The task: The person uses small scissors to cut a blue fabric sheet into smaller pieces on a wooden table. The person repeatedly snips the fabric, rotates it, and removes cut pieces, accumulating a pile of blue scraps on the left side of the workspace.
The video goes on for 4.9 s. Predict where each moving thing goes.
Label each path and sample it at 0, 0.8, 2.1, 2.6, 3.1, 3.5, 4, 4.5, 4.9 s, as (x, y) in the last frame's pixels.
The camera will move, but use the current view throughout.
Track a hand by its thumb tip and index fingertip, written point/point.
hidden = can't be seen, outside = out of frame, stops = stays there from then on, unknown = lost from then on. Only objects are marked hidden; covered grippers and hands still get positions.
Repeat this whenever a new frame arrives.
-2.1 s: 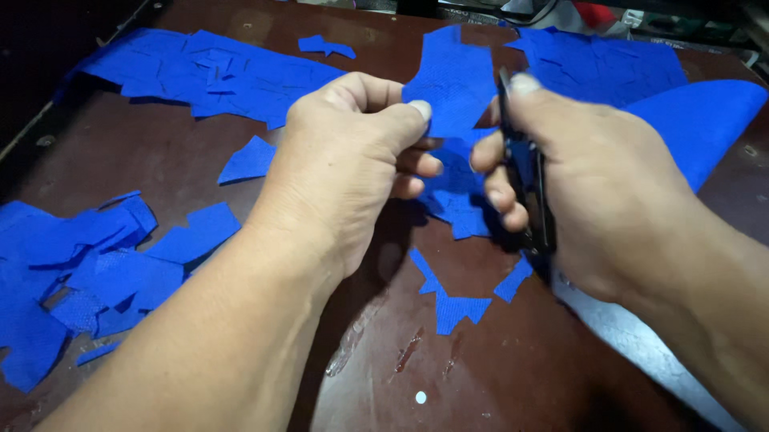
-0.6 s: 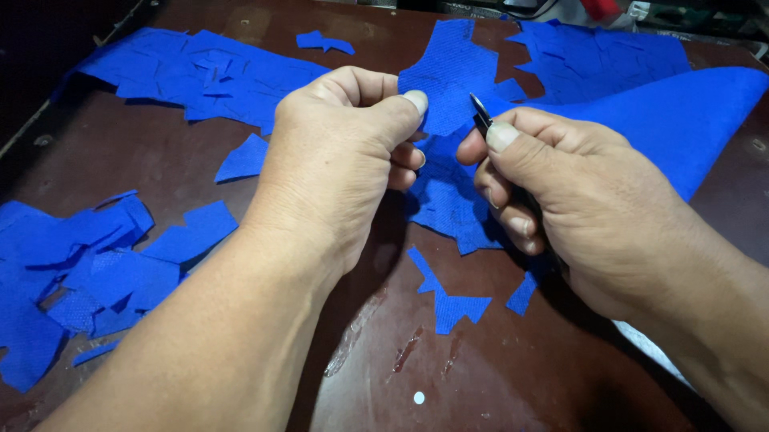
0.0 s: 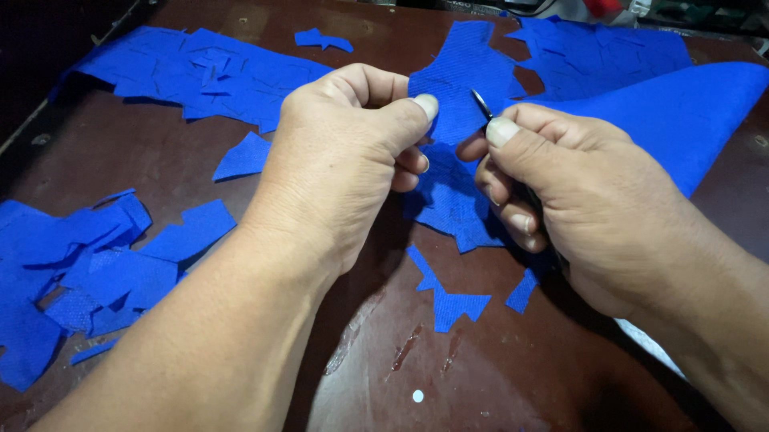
small black scissors: (499, 144) (494, 139) (478, 157) (479, 154) stops
angular blue fabric piece: (452, 94) (455, 96) (438, 109) (442, 109) (447, 109) stops
left hand: (433, 101)/(419, 109) (439, 92)/(423, 102) (418, 82)/(412, 99) (430, 89)/(418, 107) (432, 92)/(421, 103) (430, 97)/(414, 101) (430, 100)/(415, 108) (436, 103)/(417, 109) (434, 105)/(417, 101)
right hand: (488, 127)/(471, 158) (480, 128)/(471, 165) (475, 145)/(457, 188) (474, 145)/(457, 186) (475, 148)/(459, 187) (479, 142)/(463, 182) (478, 145)/(461, 187) (480, 150)/(460, 190) (480, 144)/(462, 181)

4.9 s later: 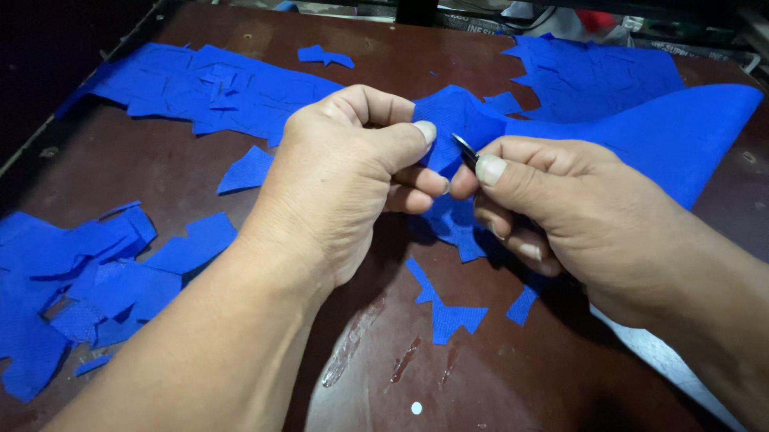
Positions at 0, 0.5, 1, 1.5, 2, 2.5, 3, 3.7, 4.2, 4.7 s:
small black scissors: (481, 169) (499, 179) (512, 198) (498, 169) (516, 209) (517, 203) (518, 201) (522, 196) (501, 182) (491, 168)
angular blue fabric piece: (449, 126) (455, 119) (465, 124) (469, 130) (466, 121) (471, 116) (453, 113) (437, 113) (450, 119) (453, 121)
left hand: (433, 124)/(416, 120) (439, 132)/(432, 120) (451, 139)/(432, 122) (452, 149)/(450, 130) (451, 127)/(434, 130) (468, 130)/(443, 143) (438, 141)/(448, 138) (426, 134)/(427, 138) (447, 145)/(440, 160) (457, 136)/(456, 151)
right hand: (477, 161)/(459, 197) (489, 150)/(491, 203) (490, 153)/(496, 204) (491, 152)/(495, 199) (490, 150)/(493, 198) (496, 147)/(504, 191) (503, 143)/(460, 177) (510, 141)/(474, 176) (486, 143)/(466, 186) (477, 149)/(476, 192)

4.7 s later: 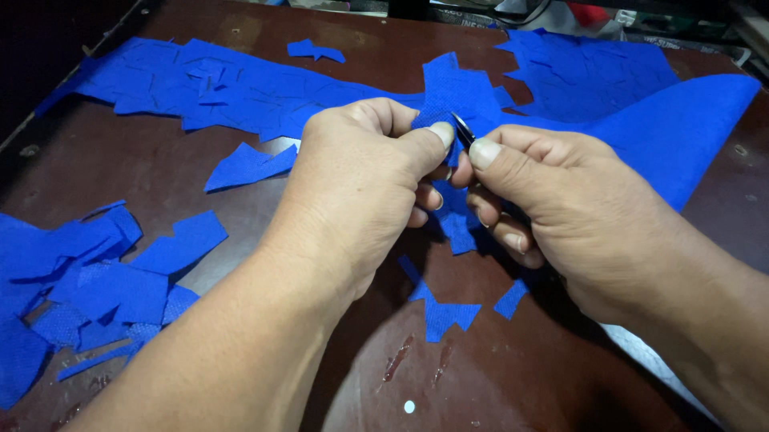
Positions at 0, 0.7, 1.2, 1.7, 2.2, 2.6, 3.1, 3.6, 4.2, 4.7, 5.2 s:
small black scissors: (483, 162) (506, 188) (512, 193) (501, 192) (495, 174) (495, 175) (494, 175) (515, 187) (525, 191) (517, 193) (503, 195)
angular blue fabric piece: (445, 114) (437, 113) (440, 129) (443, 134) (454, 141) (454, 142) (460, 151) (450, 131) (428, 108) (416, 118) (417, 117)
left hand: (448, 129)/(447, 145) (429, 139)/(435, 131) (425, 117)/(431, 128) (430, 108)/(432, 126) (448, 114)/(438, 145) (450, 114)/(438, 145) (453, 123)/(438, 152) (438, 124)/(441, 123) (420, 110)/(412, 112) (419, 110)/(420, 121) (422, 123)/(416, 139)
right hand: (468, 143)/(468, 186) (485, 140)/(462, 180) (495, 139)/(458, 170) (480, 143)/(457, 184) (483, 141)/(490, 195) (482, 143)/(492, 193) (482, 144)/(497, 194) (498, 131)/(481, 165) (505, 129)/(475, 162) (495, 140)/(461, 170) (485, 144)/(455, 186)

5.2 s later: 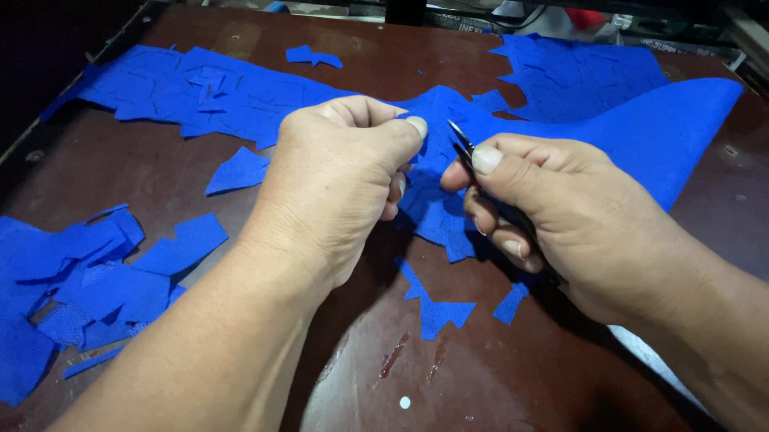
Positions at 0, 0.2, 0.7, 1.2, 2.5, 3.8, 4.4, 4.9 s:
small black scissors: (495, 196) (495, 196) (489, 189) (489, 188) (519, 196) (531, 191) (527, 195) (520, 200)
angular blue fabric piece: (411, 120) (411, 120) (414, 122) (416, 124) (389, 98) (338, 170) stops
triangular blue fabric scrap: (239, 172) (239, 172) (239, 172) (239, 172) hidden hidden (181, 158) (212, 151)
left hand: (415, 126)/(410, 141) (416, 131)/(412, 138) (420, 129)/(418, 138) (429, 129)/(416, 147) (306, 40)/(388, 87) (317, 78)/(322, 52) (184, 159)/(180, 135) (203, 172)/(208, 148)
right hand: (477, 146)/(449, 187) (476, 147)/(451, 186) (473, 153)/(454, 187) (474, 149)/(455, 188) (505, 143)/(475, 163) (525, 143)/(495, 156) (520, 148)/(490, 159) (512, 157)/(484, 167)

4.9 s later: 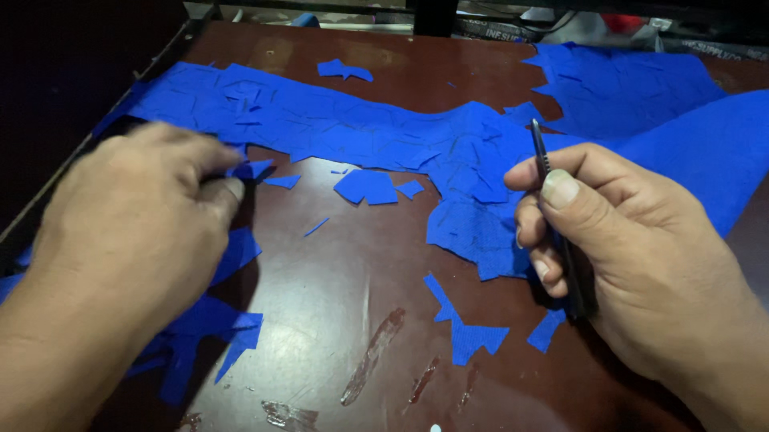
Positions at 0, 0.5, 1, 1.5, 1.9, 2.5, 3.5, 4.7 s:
small black scissors: (555, 222) (551, 224) (540, 228) (541, 232) (557, 206) (690, 163) hidden (531, 102)
large blue fabric sheet: (487, 166) (487, 166) (487, 166) (487, 166) (487, 166) (542, 155) (501, 129) (460, 127)
angular blue fabric piece: (367, 186) (384, 184) (207, 158) (127, 221) (123, 222) (116, 224) stops
left hand: (234, 189)/(240, 164) (395, 200)/(354, 201) (194, 178)/(197, 154) (103, 237)/(112, 208) (196, 206)/(138, 152) (440, 186)/(427, 187) (424, 177)/(385, 93) (444, 175)/(434, 155)
right hand: (547, 177)/(516, 186) (540, 180)/(507, 184) (524, 183)/(497, 190) (523, 176)/(496, 187) (561, 148)/(515, 168) (702, 100)/(640, 120) (467, 197)/(420, 150) (479, 112)/(490, 141)

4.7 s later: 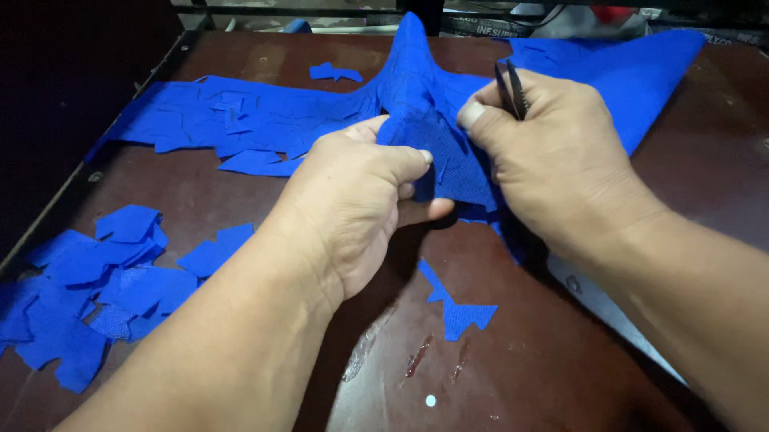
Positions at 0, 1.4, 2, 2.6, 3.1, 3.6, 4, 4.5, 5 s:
small black scissors: (512, 94) hidden (566, 188) (709, 142) (587, 175) (599, 136) (574, 233) (539, 237) (521, 235)
large blue fabric sheet: (447, 120) (489, 110) (488, 130) (493, 131) (490, 125) (502, 145) (496, 109) (486, 103) (493, 105)
left hand: (434, 165)/(423, 146) (364, 95)/(419, 88) (360, 73)/(391, 95) (435, 154)/(394, 119) (448, 151)/(433, 120) (445, 192)/(442, 148) (440, 135)/(433, 134) (436, 144)/(417, 127) (452, 145)/(383, 113)
right hand: (465, 105)/(475, 132) (595, 110)/(561, 78) (570, 197)/(554, 185) (672, 116)/(636, 113) (562, 177)/(570, 143) (603, 142)/(587, 131) (556, 164)/(519, 172) (518, 168)/(472, 199) (503, 165)/(468, 198)

